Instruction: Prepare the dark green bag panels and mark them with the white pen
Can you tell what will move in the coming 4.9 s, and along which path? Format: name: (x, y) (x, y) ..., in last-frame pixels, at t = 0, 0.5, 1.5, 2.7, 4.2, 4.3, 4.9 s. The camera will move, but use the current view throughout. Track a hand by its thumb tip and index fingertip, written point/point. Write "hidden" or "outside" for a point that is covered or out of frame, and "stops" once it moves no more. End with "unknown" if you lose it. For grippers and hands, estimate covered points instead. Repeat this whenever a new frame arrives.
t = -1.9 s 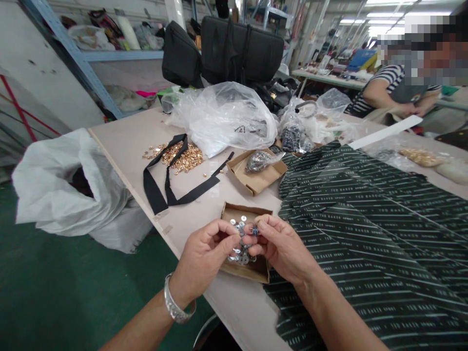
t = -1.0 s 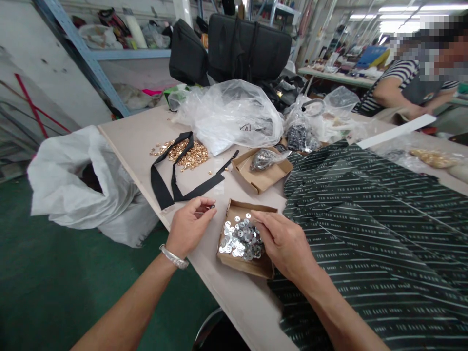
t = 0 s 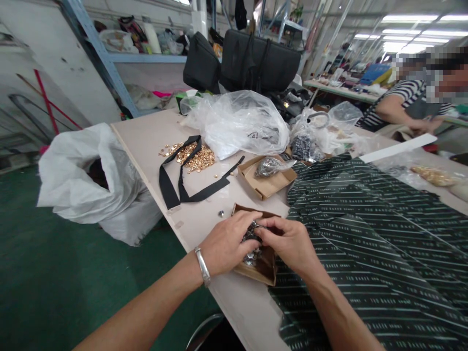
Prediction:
handful of silver snap parts and washers: (252, 237) (243, 227) (248, 226) (246, 229) (242, 226) (237, 224) (242, 231)
left hand: (256, 241)/(264, 219) (244, 225)/(246, 223) (256, 230)/(250, 215) (259, 228)/(250, 217) (256, 226)/(242, 210) (250, 223)/(238, 209) (257, 237)/(250, 228)
right hand: (258, 230)/(254, 229) (265, 233)/(254, 230) (263, 232)/(259, 217) (262, 227)/(260, 228) (263, 227)/(258, 228) (262, 229)/(256, 229) (259, 234)/(255, 232)

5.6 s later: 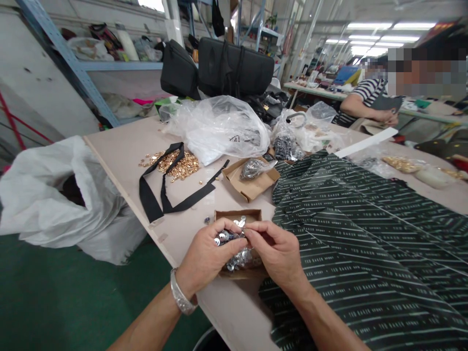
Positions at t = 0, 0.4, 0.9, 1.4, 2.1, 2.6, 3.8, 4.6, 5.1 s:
handful of silver snap parts and washers: (229, 238) (226, 238) (233, 239) (231, 239) (229, 237) (234, 238) (236, 249) (232, 240) (230, 229)
left hand: (248, 240)/(240, 237) (243, 240)/(234, 237) (252, 245)/(248, 236) (241, 228)/(243, 225) (241, 224)/(241, 229) (253, 233)/(249, 231) (253, 244)/(259, 251) (231, 214)/(241, 216) (236, 218)/(228, 204)
right hand: (248, 232)/(244, 232) (247, 228)/(247, 231) (255, 223)/(253, 225) (249, 230)/(244, 232) (246, 237)/(240, 234) (253, 225)/(251, 226) (239, 214)/(239, 214) (238, 220)/(232, 209) (241, 239)/(240, 220)

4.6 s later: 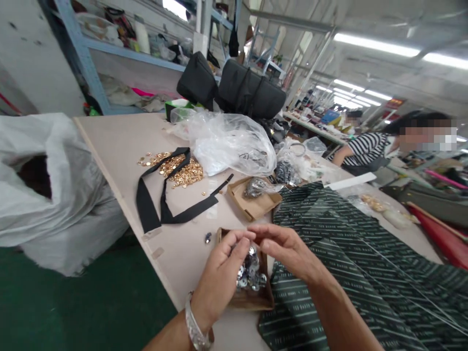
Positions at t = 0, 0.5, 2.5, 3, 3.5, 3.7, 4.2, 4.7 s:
handful of silver snap parts and washers: (246, 266) (243, 253) (241, 258) (247, 261) (245, 261) (247, 263) (246, 268) (241, 267)
left hand: (248, 238)/(253, 240) (256, 243)/(240, 224) unknown
right hand: (255, 245)/(245, 231) (253, 265)/(252, 243) (257, 260)/(253, 256) (257, 266)/(253, 253) (257, 264)/(253, 256) (259, 266)/(256, 248) (252, 279)/(249, 266) (253, 268)/(249, 268)

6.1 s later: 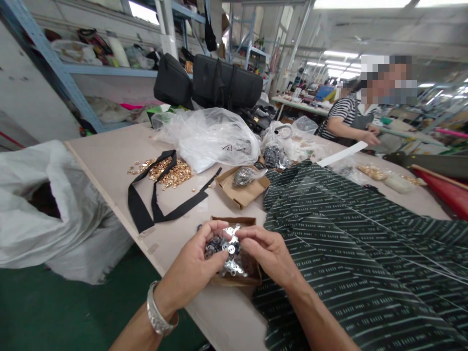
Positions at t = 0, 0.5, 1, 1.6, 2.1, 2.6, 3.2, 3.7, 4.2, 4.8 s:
handful of silver snap parts and washers: (221, 249) (223, 251) (223, 252) (226, 253) (223, 255) (226, 254) (213, 243) (221, 241) (228, 239) (220, 252)
left hand: (230, 249)/(228, 228) (232, 258)/(235, 231) (231, 254)/(232, 231) (230, 256)/(238, 229) (227, 259)/(235, 233) (228, 260)/(237, 236) (223, 245)/(214, 220) unknown
right hand: (239, 243)/(233, 238) (237, 249)/(234, 253) (242, 236)/(240, 236) (238, 249)/(235, 249) (242, 239)/(239, 234) (239, 251)/(236, 247) (243, 239)/(234, 235) unknown

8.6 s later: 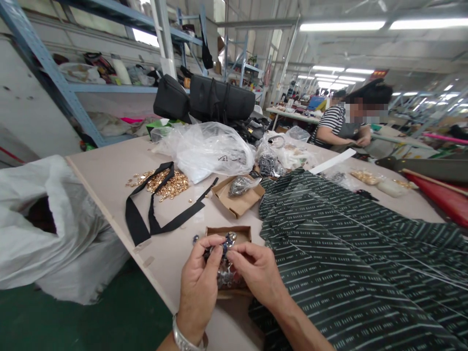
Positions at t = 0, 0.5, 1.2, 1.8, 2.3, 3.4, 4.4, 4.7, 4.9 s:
handful of silver snap parts and washers: (220, 250) (227, 245) (243, 246) (245, 253) (251, 249) (254, 247) (250, 256) stops
left hand: (223, 245)/(221, 243) (220, 241)/(225, 239) (231, 243)/(233, 237) (239, 253)/(236, 257) (228, 251)/(233, 248) (226, 256)/(230, 255) (238, 260)/(237, 253) (243, 265)/(245, 267) (242, 265)/(243, 268)
right hand: (228, 255)/(227, 262) (225, 258)/(225, 245) (240, 253)/(240, 246) (245, 260)/(244, 255) (249, 256)/(247, 249) (251, 253)/(251, 247) (248, 266)/(249, 257) stops

